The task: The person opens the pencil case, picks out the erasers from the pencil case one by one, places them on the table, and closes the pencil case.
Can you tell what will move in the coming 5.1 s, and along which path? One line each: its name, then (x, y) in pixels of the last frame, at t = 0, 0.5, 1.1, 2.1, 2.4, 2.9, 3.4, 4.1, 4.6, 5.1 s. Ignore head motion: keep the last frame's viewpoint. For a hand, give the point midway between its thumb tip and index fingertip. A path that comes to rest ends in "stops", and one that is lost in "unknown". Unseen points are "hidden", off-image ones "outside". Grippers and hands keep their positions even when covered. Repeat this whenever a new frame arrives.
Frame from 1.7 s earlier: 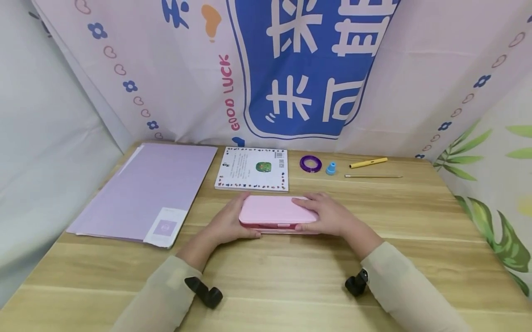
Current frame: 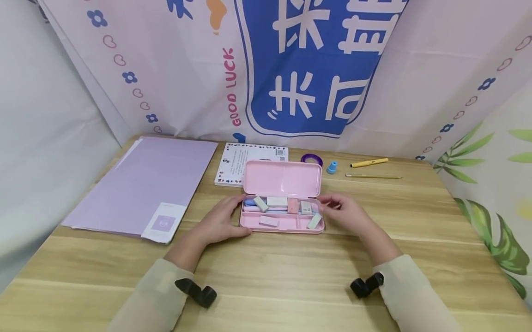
pale green eraser: (314, 220) (314, 221) (336, 206) (421, 219) stops
white printed eraser: (306, 207) (306, 207) (306, 207) (306, 207) (306, 207) (306, 207) (307, 207) (322, 203) (390, 210) (411, 222)
right hand: (311, 201) (309, 214) (334, 211) (418, 222) (400, 212) (312, 208) (298, 209) (319, 208) (384, 214) (407, 226)

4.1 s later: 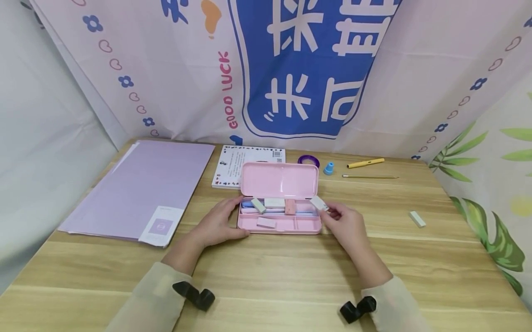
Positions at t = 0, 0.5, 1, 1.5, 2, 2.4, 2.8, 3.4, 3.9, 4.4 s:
white printed eraser: (319, 204) (386, 209) (408, 221) stops
salmon pink eraser: (290, 207) (290, 207) (290, 207) (290, 207) (290, 207) (290, 207) (290, 207) (293, 206) (321, 204) (386, 217)
right hand: (316, 208) (381, 214) (404, 225) (401, 218) (331, 208) (290, 208) (282, 210) (285, 208) (317, 207) (380, 218)

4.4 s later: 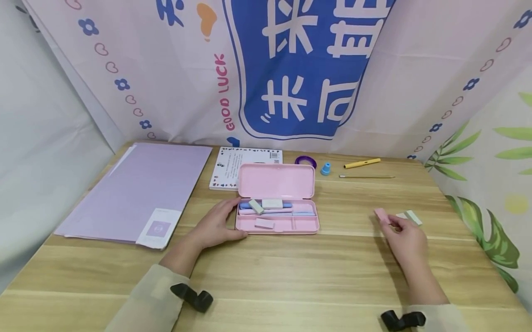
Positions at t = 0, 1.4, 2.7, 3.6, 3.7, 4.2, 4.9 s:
salmon pink eraser: (382, 217) (391, 223) stops
plain white eraser: (272, 204) (272, 204) (291, 204) (379, 220) (378, 221) stops
right hand: (377, 218) (311, 207) (289, 209) (373, 225) (374, 226) (372, 226) (307, 211)

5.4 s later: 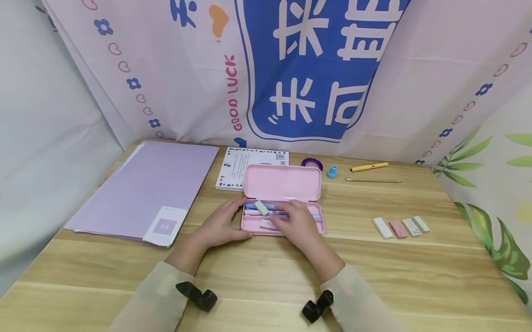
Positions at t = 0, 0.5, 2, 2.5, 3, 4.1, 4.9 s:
pale green eraser: (262, 207) (262, 208) (425, 237) (431, 247) hidden (431, 248) (431, 248)
right hand: (265, 213) (255, 210) (420, 239) (426, 249) (404, 229) (266, 226) (269, 224)

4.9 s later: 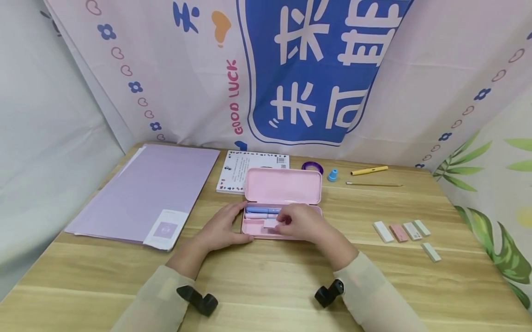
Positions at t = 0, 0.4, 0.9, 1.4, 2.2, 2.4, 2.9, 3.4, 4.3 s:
pink pencil case: (283, 204) (283, 204) (283, 204) (283, 204) (283, 204) (283, 204) (283, 204) (283, 205) (284, 219)
light pink eraser: (272, 223) (293, 214) (351, 224) (407, 244) (413, 252) stops
right hand: (270, 227) (289, 215) (345, 226) (401, 246) (406, 245) (394, 231) (332, 184) (310, 174) (318, 216)

